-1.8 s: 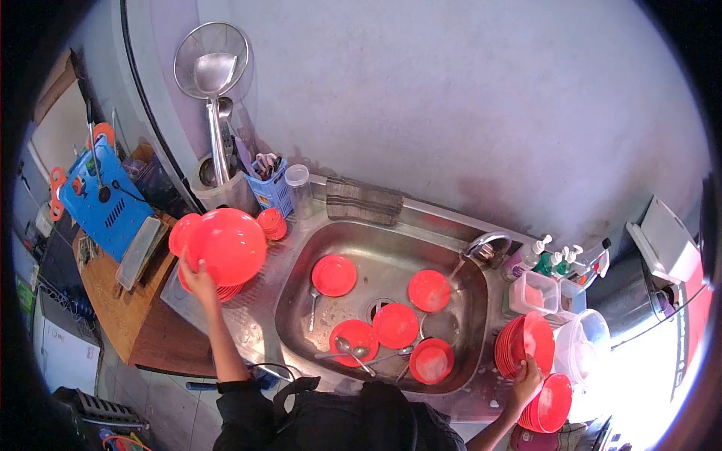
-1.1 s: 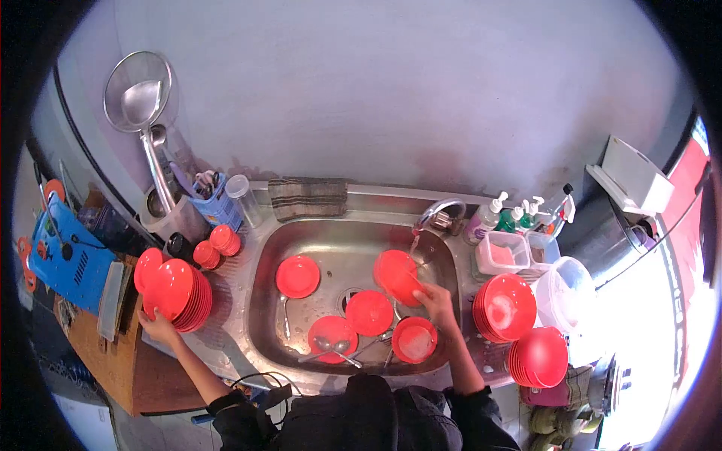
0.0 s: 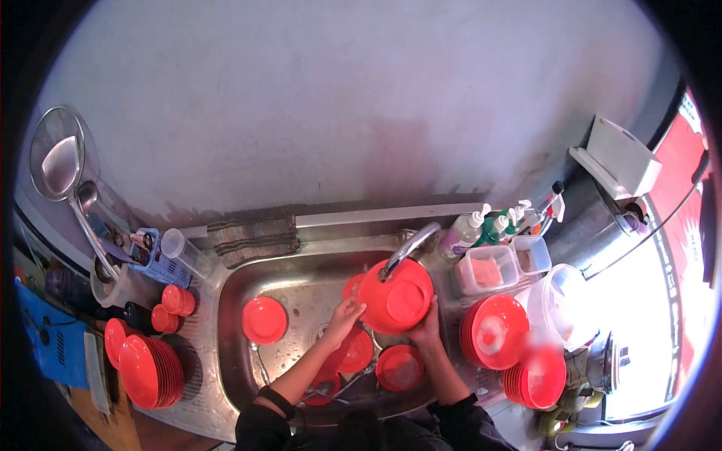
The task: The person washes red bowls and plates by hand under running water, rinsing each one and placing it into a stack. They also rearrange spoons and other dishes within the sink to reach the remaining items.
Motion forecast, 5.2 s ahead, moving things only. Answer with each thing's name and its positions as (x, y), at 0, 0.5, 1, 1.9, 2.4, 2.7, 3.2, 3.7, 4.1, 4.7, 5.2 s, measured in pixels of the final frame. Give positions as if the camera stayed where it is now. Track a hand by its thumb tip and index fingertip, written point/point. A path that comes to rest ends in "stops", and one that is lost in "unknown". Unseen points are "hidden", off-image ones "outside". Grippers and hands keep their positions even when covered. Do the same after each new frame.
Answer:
red plastic bowl: (396, 295) (365, 287) (373, 285) (373, 298) (369, 312) (387, 299) (375, 299) (365, 312) (370, 318) (381, 302) (385, 307)
left hand: (362, 303)/(365, 299) (360, 319)/(356, 310) (348, 326)/(354, 309) (321, 318)/(344, 320) (328, 317)/(349, 314) (335, 320)/(353, 318) (327, 318)/(344, 317) (326, 315)/(344, 310) (365, 340)/(365, 312) (347, 315)/(352, 308) (356, 297)/(367, 288)
right hand: (437, 294)/(412, 286) (394, 293)/(386, 289) (389, 307)/(395, 284) (400, 312)/(407, 287) (400, 330)/(401, 302) (411, 316)/(420, 289) (403, 312)/(407, 295) (392, 319)/(391, 301) (390, 305)/(373, 302) (423, 296)/(400, 290) (420, 301)/(401, 299)

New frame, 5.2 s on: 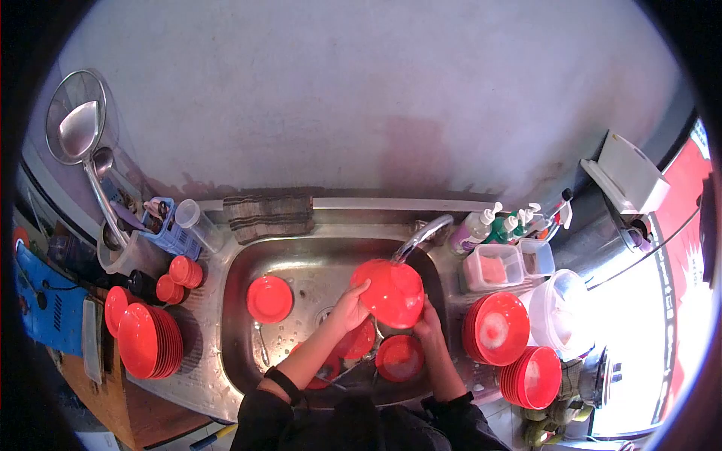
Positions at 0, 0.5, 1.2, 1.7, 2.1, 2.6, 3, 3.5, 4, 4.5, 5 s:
red plastic bowl: (393, 294) (399, 278) (322, 313) (166, 308) (134, 335) stops
red plastic bowl: (501, 327) (501, 327) (501, 327) (501, 326) (502, 329) (497, 322) (392, 301) (392, 273) (372, 274) (382, 285) (387, 273)
left hand: (367, 280)/(378, 273) (384, 281)/(392, 278) (321, 347)/(323, 336) (174, 363)/(167, 355) (150, 361)/(142, 353) (162, 351)/(148, 341) (301, 335)/(294, 314) (365, 287)/(370, 286) (341, 275)/(352, 273) (350, 278)/(360, 278) (361, 309)/(375, 299)
right hand: (427, 291)/(408, 289) (427, 299)/(419, 294) (474, 342)/(486, 325) (480, 357)/(485, 345) (490, 363)/(488, 350) (498, 368)/(497, 358) (413, 321)/(412, 307) (428, 289)/(423, 282) (406, 277)/(393, 271) (422, 281)/(411, 276) (415, 288)/(409, 274)

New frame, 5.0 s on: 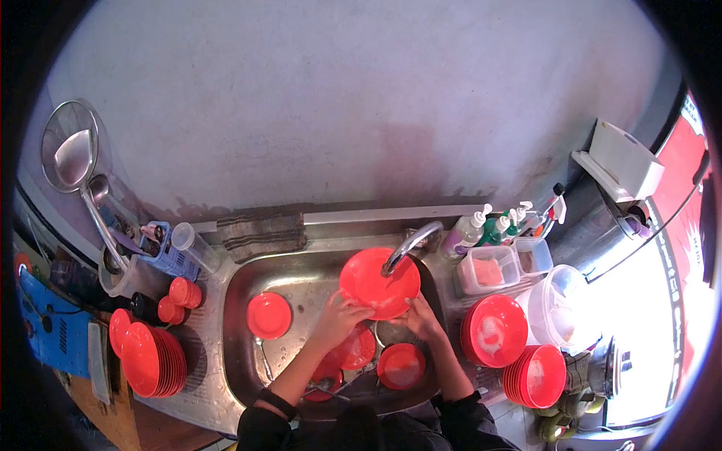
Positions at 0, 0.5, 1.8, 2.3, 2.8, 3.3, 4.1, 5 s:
red plastic bowl: (380, 283) (383, 288) (366, 308) (364, 348) (381, 291) (381, 290) (321, 349) (130, 364)
red plastic bowl: (498, 330) (498, 330) (498, 330) (498, 330) (498, 330) (498, 330) (499, 329) (420, 326)
left hand: (357, 321)/(370, 309) (324, 316)/(323, 309) (330, 317)/(343, 313) (330, 322)/(346, 321) (362, 288)/(371, 282) (363, 286)/(371, 282) (303, 374)/(308, 368) (151, 382)/(143, 373)
right hand: (409, 296)/(402, 283) (403, 303)/(409, 283) (391, 329)/(398, 301) (407, 357)/(387, 346) (469, 350)/(468, 337) (477, 358)/(482, 348) (482, 356)/(486, 348) (440, 365)/(444, 353)

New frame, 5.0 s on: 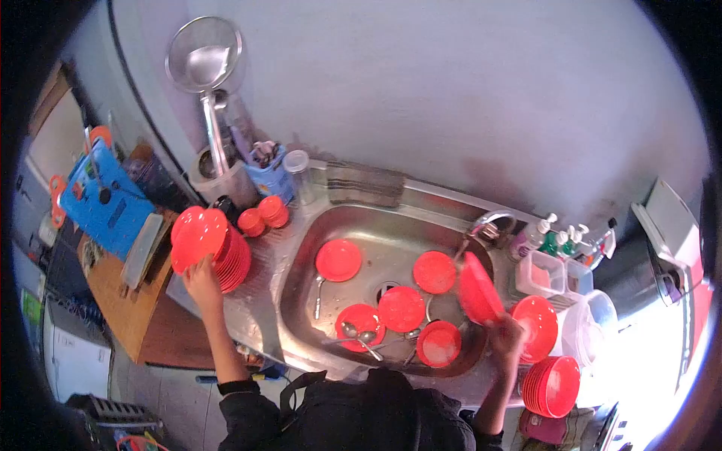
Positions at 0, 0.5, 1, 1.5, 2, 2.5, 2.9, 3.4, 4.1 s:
red plastic bowl: (479, 291) (452, 265) (450, 261) (453, 269) (449, 260) (441, 257) (453, 257) (450, 259) (459, 261)
left hand: (211, 265)/(208, 254) (223, 269)/(215, 255) (365, 270)/(366, 252) (427, 263)/(432, 263) (436, 258)/(436, 248) (426, 287)/(441, 279) (413, 271)/(410, 254) (397, 267)/(410, 276) (402, 275)/(418, 283)
right hand: (488, 324)/(494, 316) (478, 271)/(471, 263) (479, 271)/(471, 262) (486, 272)/(473, 264) (472, 276)/(465, 269) (468, 267)/(456, 262) (462, 279)/(477, 266) (461, 281)/(473, 263) (467, 284)/(485, 260)

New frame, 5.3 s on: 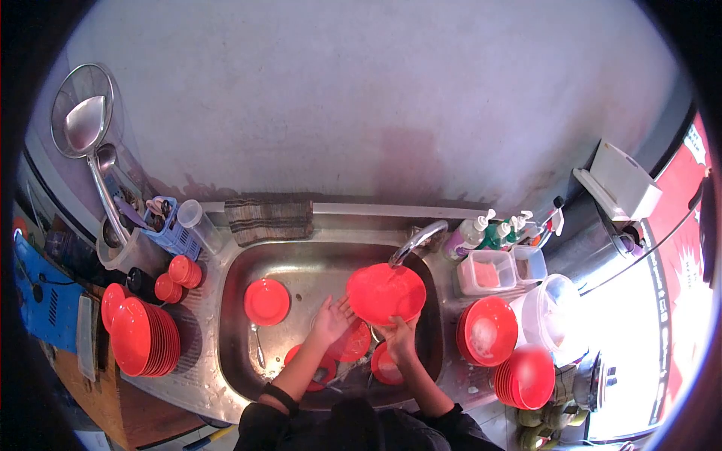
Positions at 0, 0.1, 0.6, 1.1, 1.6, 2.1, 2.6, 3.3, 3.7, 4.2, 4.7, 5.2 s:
red plastic bowl: (386, 294) (386, 293) (359, 327) (374, 297) (344, 322) (375, 292) (389, 273) (314, 327) (171, 306) (128, 336) stops
red plastic bowl: (490, 330) (490, 330) (490, 330) (490, 330) (490, 330) (490, 330) (490, 330) (495, 331) (460, 317) (380, 314) (386, 290) (385, 276)
left hand: (330, 295)/(350, 294) (329, 294)/(349, 294) (334, 311)/(349, 317) (346, 296)/(360, 292) (329, 323)/(334, 321) (344, 281)/(359, 279) (364, 267)/(378, 267) (303, 346)/(302, 335) (192, 349)/(186, 343) (143, 358)/(138, 350) (148, 345)/(137, 335) (340, 291)/(346, 285)
right hand: (391, 318)/(410, 300) (393, 320)/(408, 298) (375, 355)/(378, 326) (410, 356)/(401, 340) (466, 355)/(472, 343) (470, 354)/(472, 346) (471, 357)/(473, 349) (486, 354)/(490, 348) (460, 360)/(464, 354) (407, 337)/(404, 331) (412, 295)/(412, 290) (421, 290)/(411, 281)

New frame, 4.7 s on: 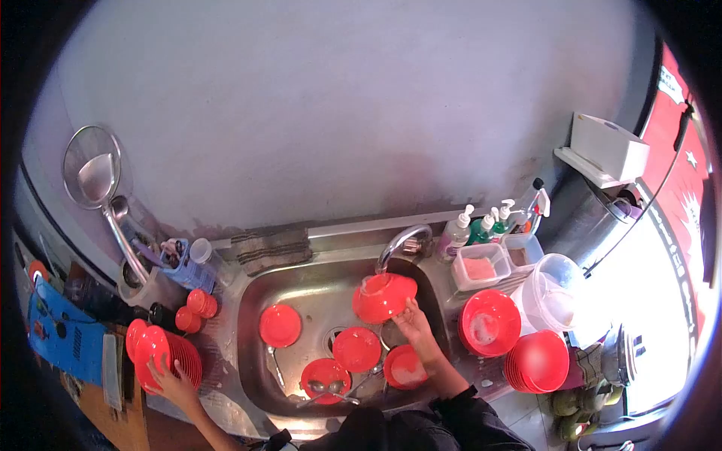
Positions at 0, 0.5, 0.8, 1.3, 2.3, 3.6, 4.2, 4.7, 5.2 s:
red plastic bowl: (385, 298) (383, 286) (388, 296) (400, 285) (374, 292) (390, 291) (375, 296) (368, 326) (382, 293)
left hand: (171, 363)/(160, 355) (339, 303)/(344, 297) (357, 285)/(365, 283) (368, 294)/(375, 292) (367, 323)/(372, 316) (334, 320)/(353, 319) (336, 325)/(354, 323) (341, 326)/(351, 321) (336, 333)/(345, 330)
right hand: (408, 298)/(407, 294) (418, 293)/(407, 287) (423, 291)/(406, 287) (428, 288)/(410, 281) (393, 303)/(391, 292) (403, 308)/(410, 289) (394, 310)/(399, 288) (397, 328)/(390, 307) (394, 315)/(398, 301)

